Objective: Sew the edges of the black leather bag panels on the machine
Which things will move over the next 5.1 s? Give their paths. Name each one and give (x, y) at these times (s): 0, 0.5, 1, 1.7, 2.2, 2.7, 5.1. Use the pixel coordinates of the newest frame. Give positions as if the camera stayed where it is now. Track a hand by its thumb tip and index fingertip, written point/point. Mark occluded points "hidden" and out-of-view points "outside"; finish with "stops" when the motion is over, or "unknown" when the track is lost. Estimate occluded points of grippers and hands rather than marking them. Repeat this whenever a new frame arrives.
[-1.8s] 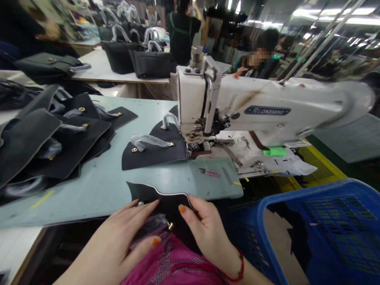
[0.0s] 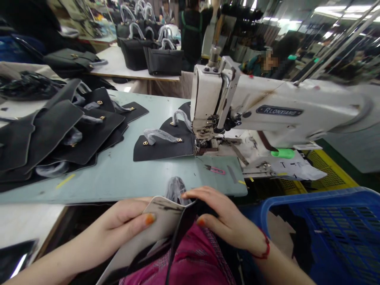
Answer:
black leather bag panel with plastic-wrapped handle: (166, 234) (170, 207) (167, 213) (174, 209) (169, 199) hidden (181, 143)
left hand: (152, 215)/(162, 225) (155, 200)/(162, 191) (161, 200)/(168, 195) (167, 199)/(175, 200) (161, 199)/(170, 194) unknown
right hand: (200, 213)/(187, 200) (182, 198)/(175, 197) (187, 204)/(177, 205) (185, 202)/(179, 204) (173, 194)/(170, 203) (189, 201)/(178, 195) (197, 149)/(192, 156)

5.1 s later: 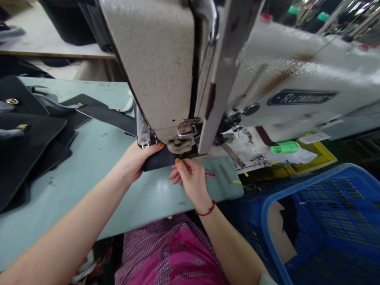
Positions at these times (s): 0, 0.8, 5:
black leather bag panel with plastic-wrapped handle: (153, 154) (152, 150) (152, 190)
left hand: (165, 146)/(163, 136) (160, 155)/(161, 152) (93, 113)/(105, 110)
right hand: (177, 159)/(172, 170) (175, 158)/(170, 174) (200, 171)/(195, 168)

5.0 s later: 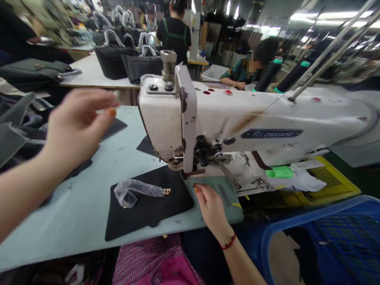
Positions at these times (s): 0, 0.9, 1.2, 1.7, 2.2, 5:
black leather bag panel with plastic-wrapped handle: (151, 203) (139, 201) (140, 197) (141, 187) (140, 192) (149, 173)
left hand: (118, 137)/(126, 134) (156, 199)/(156, 192) (156, 198)/(157, 192) (155, 188)/(157, 183) (153, 184)/(159, 174) unknown
right hand: (197, 189)/(193, 185) (175, 183)/(178, 196) (175, 181)/(179, 195) (177, 182)/(182, 197) (178, 198)/(175, 212) (174, 172)/(175, 185)

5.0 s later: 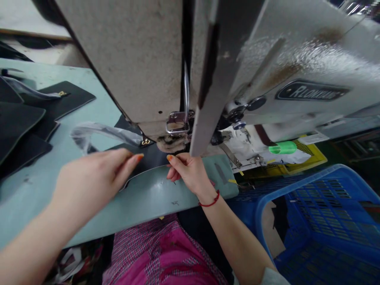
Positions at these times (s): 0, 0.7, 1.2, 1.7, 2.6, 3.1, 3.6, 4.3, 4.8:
black leather bag panel with plastic-wrapped handle: (134, 157) (125, 162) (124, 165) (122, 164) (131, 191) (132, 196) (136, 213) (171, 203) (166, 208)
right hand: (167, 154)/(169, 169) (170, 156)/(168, 170) (174, 164)/(172, 172) (178, 187)/(172, 190) (181, 182)/(176, 185) (160, 160)/(155, 166) (161, 161)/(167, 177) (173, 185)/(183, 194) (173, 206)/(172, 205)

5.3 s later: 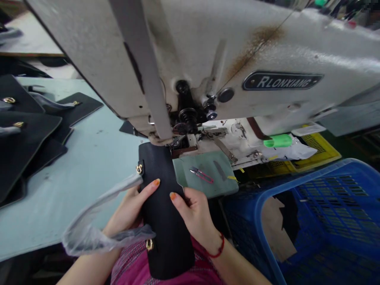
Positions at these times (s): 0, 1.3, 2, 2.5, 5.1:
black leather bag panel with plastic-wrapped handle: (164, 206) (161, 189) (156, 177) (152, 171) hidden
left hand: (163, 182)/(161, 175) (161, 160)/(161, 158) unknown
right hand: (173, 194)/(178, 209) (168, 169)/(171, 182) (163, 153)/(165, 164) (168, 150)/(170, 164) (165, 166)/(160, 178)

